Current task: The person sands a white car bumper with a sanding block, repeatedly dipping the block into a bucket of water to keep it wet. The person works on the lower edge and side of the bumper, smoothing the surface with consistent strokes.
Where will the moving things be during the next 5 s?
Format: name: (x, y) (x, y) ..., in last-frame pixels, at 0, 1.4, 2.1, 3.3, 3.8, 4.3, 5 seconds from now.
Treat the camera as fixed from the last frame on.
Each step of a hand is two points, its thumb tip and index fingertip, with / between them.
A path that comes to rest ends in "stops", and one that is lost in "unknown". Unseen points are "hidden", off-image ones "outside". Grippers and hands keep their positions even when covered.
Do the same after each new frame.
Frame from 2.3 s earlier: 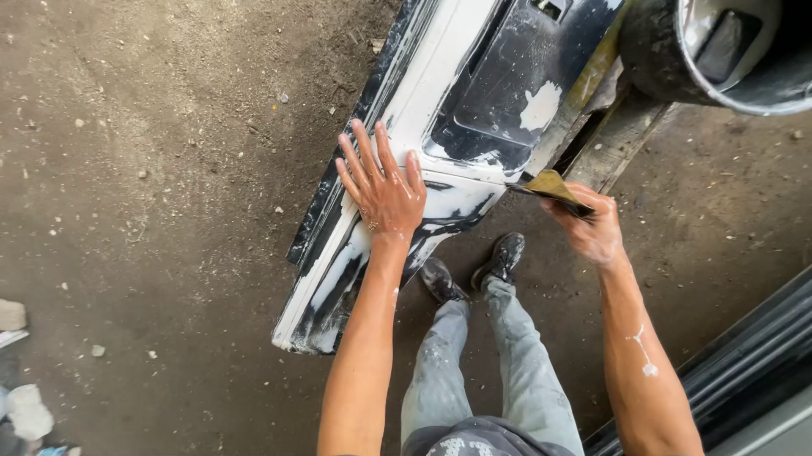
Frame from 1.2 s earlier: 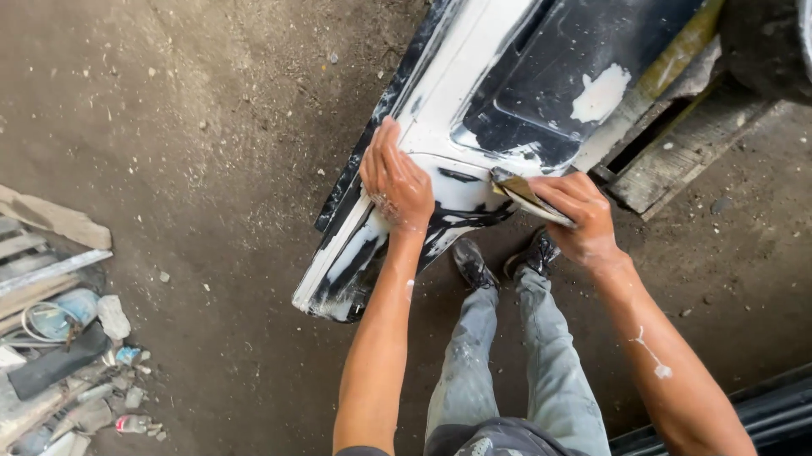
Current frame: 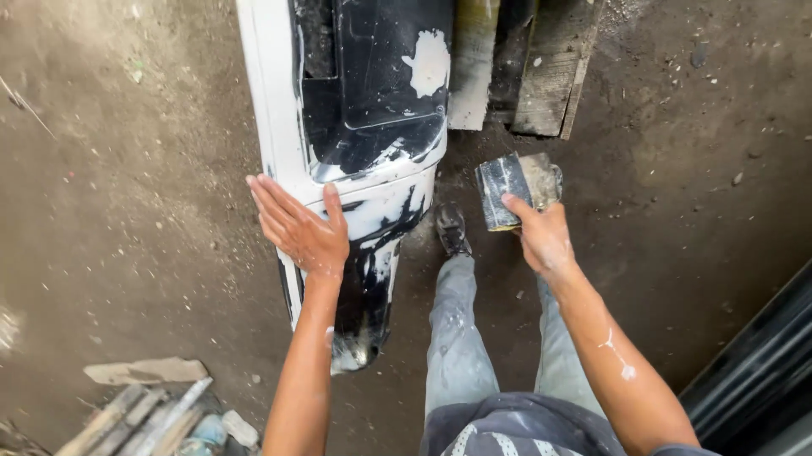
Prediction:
sanding block with dark sandpaper and metal plate: (516, 190) (464, 132) (506, 144) (478, 134) (479, 120) (452, 90) (449, 89)
left hand: (330, 186)/(258, 178) (332, 138)/(271, 131) (333, 145)/(270, 145) (308, 140)/(254, 152) (316, 142)/(260, 152) (325, 147)/(271, 151) (316, 151)/(262, 158)
right hand: (506, 192)/(508, 178) (453, 131)/(452, 124) (501, 141)/(497, 139) (475, 144)/(482, 158) (478, 131)/(477, 134) (462, 93)/(450, 91) (455, 94)/(442, 91)

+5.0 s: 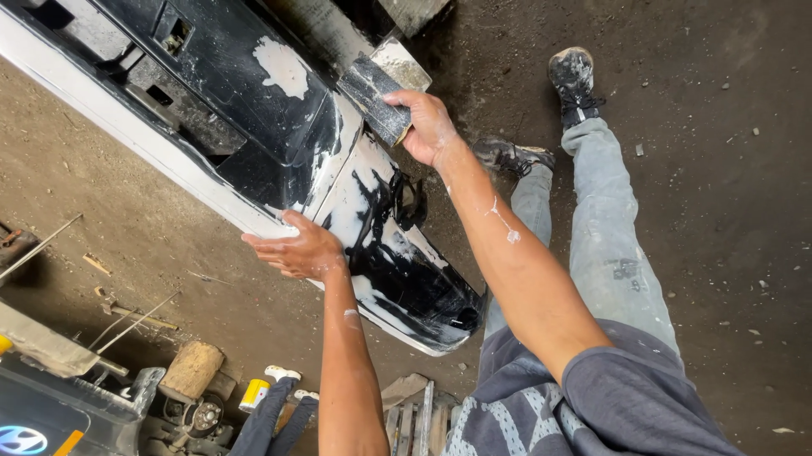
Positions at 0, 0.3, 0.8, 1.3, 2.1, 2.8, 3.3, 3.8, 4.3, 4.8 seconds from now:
sanding block with dark sandpaper and metal plate: (382, 91) (378, 95) (389, 95) (398, 94) (386, 101) (395, 101) (398, 118) (403, 165) (415, 187) (460, 213)
left hand: (282, 213)/(241, 237) (281, 218)/(240, 244) (289, 208)/(247, 233) (289, 209)/(245, 233) (283, 216)/(241, 242) (280, 216)/(239, 244) (283, 228)/(234, 250) (264, 234)/(206, 252) (282, 241)/(228, 251) (292, 312)/(248, 316)
right hand: (388, 96)/(379, 94) (384, 96)/(375, 96) (402, 94)/(392, 95) (407, 95)/(390, 91) (398, 105)/(390, 101) (397, 108)/(387, 103) (398, 126)/(389, 115) (400, 178)/(406, 179) (416, 204)/(422, 210) (470, 219)/(483, 211)

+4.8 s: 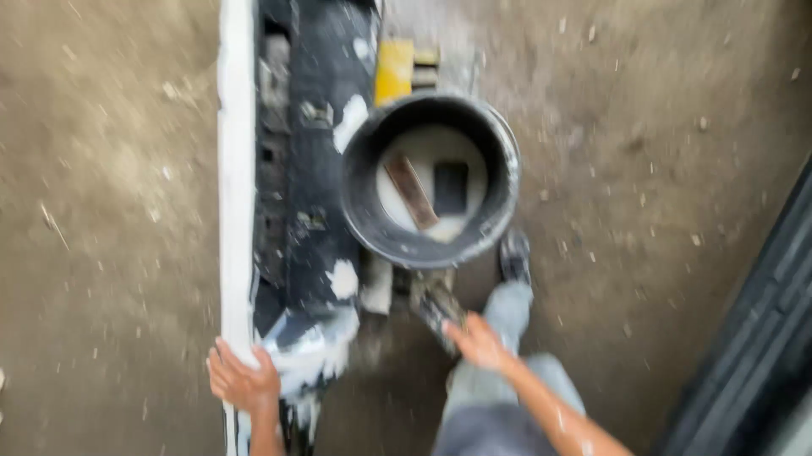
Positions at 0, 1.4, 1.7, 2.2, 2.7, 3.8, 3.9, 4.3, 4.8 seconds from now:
sanding block with dark sandpaper and metal plate: (439, 312) (373, 288) (335, 303) (309, 424) (359, 406) (336, 414) (333, 420) (290, 432) (340, 299)
left hand: (263, 357)/(222, 347) (458, 421)/(456, 420) (442, 399)/(442, 398) (351, 410)/(349, 399) (348, 406)/(352, 393) (349, 420)/(353, 399) (350, 417)/(356, 396) (347, 408)/(355, 389) (346, 416)/(350, 394)
right hand: (447, 316)/(453, 316) (379, 303)/(367, 277) (336, 315)/(339, 298) (324, 435)/(295, 421) (366, 413)/(362, 403) (343, 421)/(333, 410) (341, 426)/(330, 416) (299, 443)/(285, 412) (345, 303)/(354, 297)

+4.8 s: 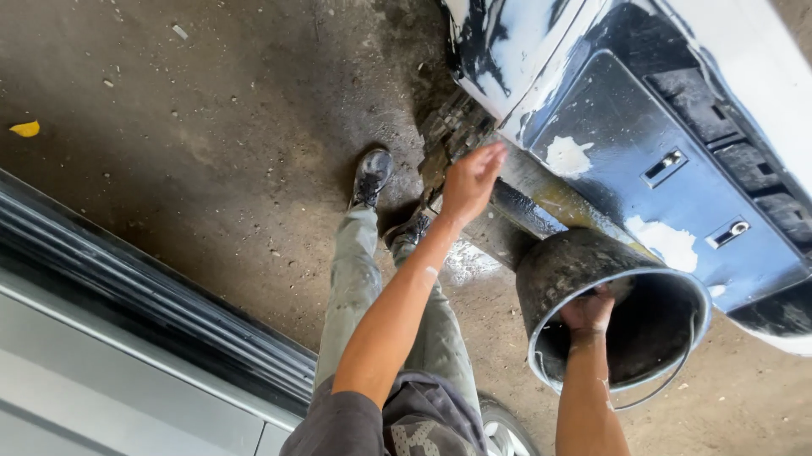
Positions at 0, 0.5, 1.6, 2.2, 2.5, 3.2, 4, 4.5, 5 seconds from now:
sanding block with dark sandpaper and metal plate: (609, 290) (625, 256) (453, 90) (468, 92) (434, 79) (487, 87) outside outside outside
left hand: (504, 153)/(503, 142) (462, 87)/(481, 96) (465, 94)/(428, 70) (473, 74)/(453, 95) (445, 64)/(426, 73) (471, 53)/(419, 43) (493, 8)/outside outside outside
right hand: (597, 275)/(581, 257) (617, 262)/(633, 216) outside outside outside outside outside outside outside

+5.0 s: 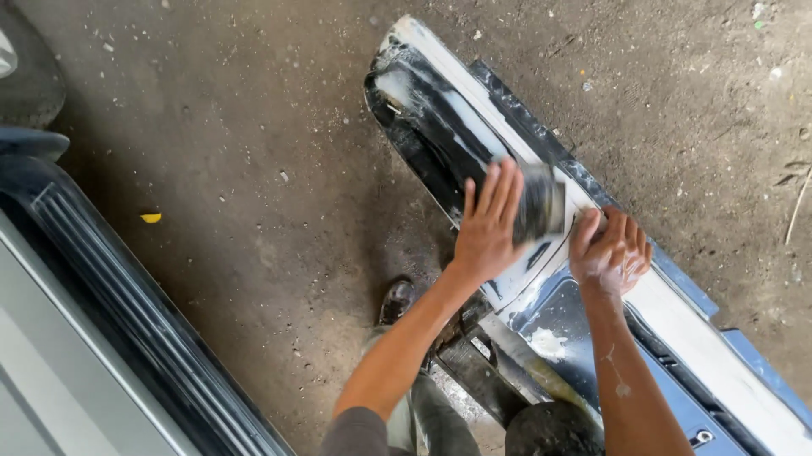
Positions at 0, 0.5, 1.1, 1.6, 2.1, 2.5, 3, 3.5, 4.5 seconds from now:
sanding block with dark sandpaper and metal plate: (533, 203) (517, 215) (431, 55) (486, 133) (471, 165) (439, 216) (465, 213) (460, 212) (471, 222)
left hand: (546, 239)/(512, 171) (495, 258)/(525, 183) (455, 111)/(422, 24) (466, 171)/(479, 92) (460, 147)/(467, 168) (389, 202)/(453, 147) (412, 149)/(422, 175) (449, 204)/(464, 183) (442, 212)/(459, 191)
right hand: (599, 209)/(607, 211) (602, 218)/(607, 226) (605, 239)/(608, 243) (591, 226)/(601, 231) (594, 210)/(613, 206) (483, 226)/(479, 216) (498, 234)/(501, 218) (486, 229)/(484, 198) (477, 226)/(496, 212)

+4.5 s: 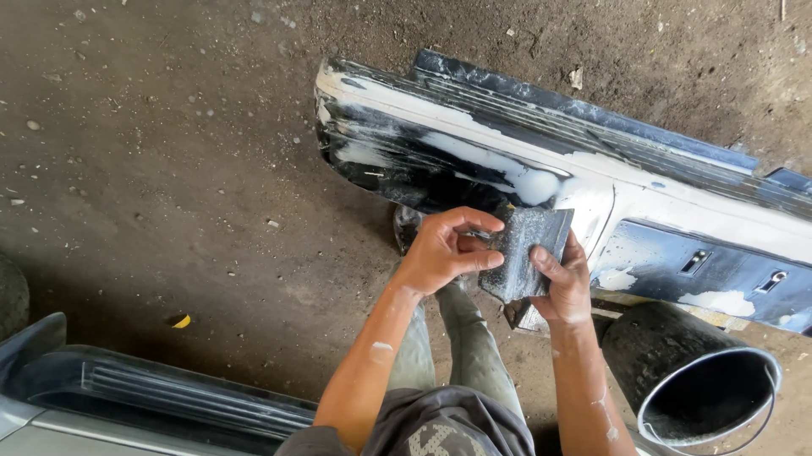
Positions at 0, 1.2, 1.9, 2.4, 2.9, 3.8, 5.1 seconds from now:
sanding block with dark sandpaper and metal plate: (527, 251) (552, 244) (646, 188) (578, 151) (538, 131) (528, 115) (394, 103)
left hand: (499, 261)/(499, 230) (522, 252)/(513, 245) (449, 117)/(421, 93) (412, 122)/(382, 107) (400, 124)/(369, 109) (411, 120)/(377, 105) (425, 121)/(385, 108)
right hand: (534, 252)/(537, 222) (535, 265)/(534, 248) (655, 197)/(672, 159) (587, 163)/(586, 144) (536, 138)/(543, 133) (517, 135)/(519, 114) (431, 104)/(408, 77)

